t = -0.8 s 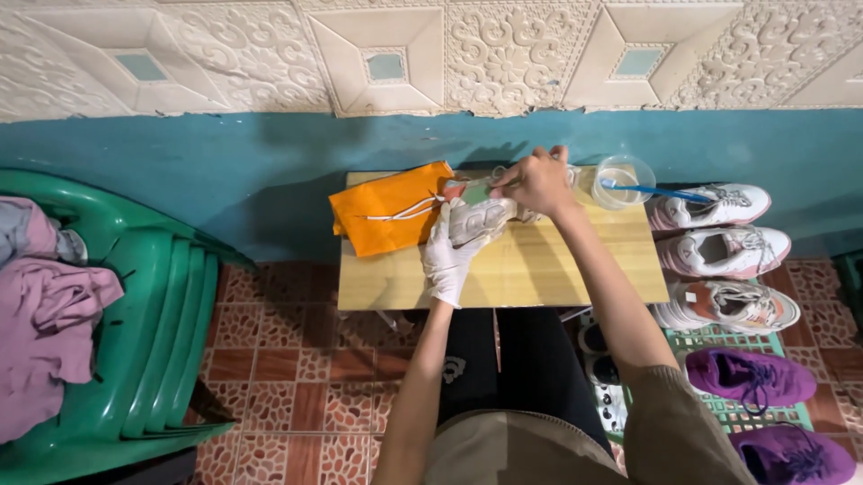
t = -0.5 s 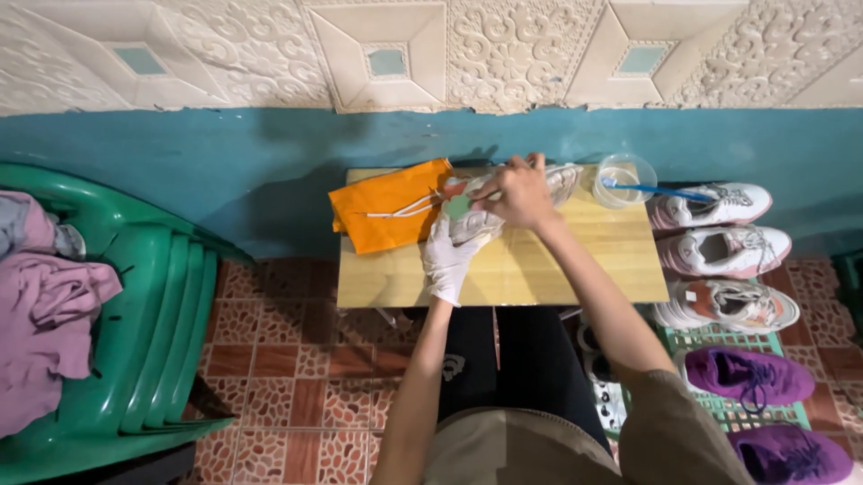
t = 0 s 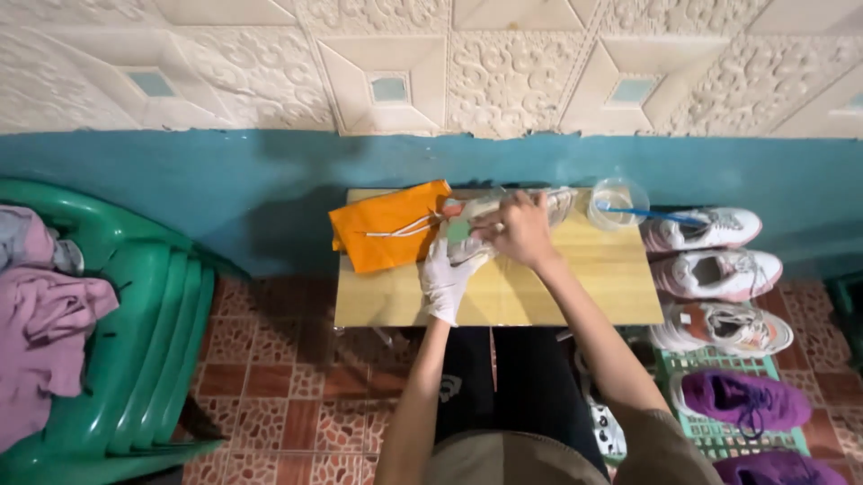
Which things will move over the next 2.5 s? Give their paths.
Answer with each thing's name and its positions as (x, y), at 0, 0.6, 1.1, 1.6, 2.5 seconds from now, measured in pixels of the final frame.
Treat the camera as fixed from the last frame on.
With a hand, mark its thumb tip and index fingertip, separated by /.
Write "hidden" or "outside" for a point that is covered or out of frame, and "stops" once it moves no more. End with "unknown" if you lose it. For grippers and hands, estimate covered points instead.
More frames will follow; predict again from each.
green cleaning brush: (458, 230) (488, 214) (496, 211) (453, 224) (444, 246)
left hand: (487, 254)/(447, 220) (486, 251)/(445, 216) (487, 250)/(445, 214) (487, 251)/(446, 215) (445, 228)/(446, 220)
right hand: (475, 235)/(477, 227) (507, 223)/(506, 217) (516, 220)/(520, 212) (469, 226)/(471, 221) (459, 246)/(459, 240)

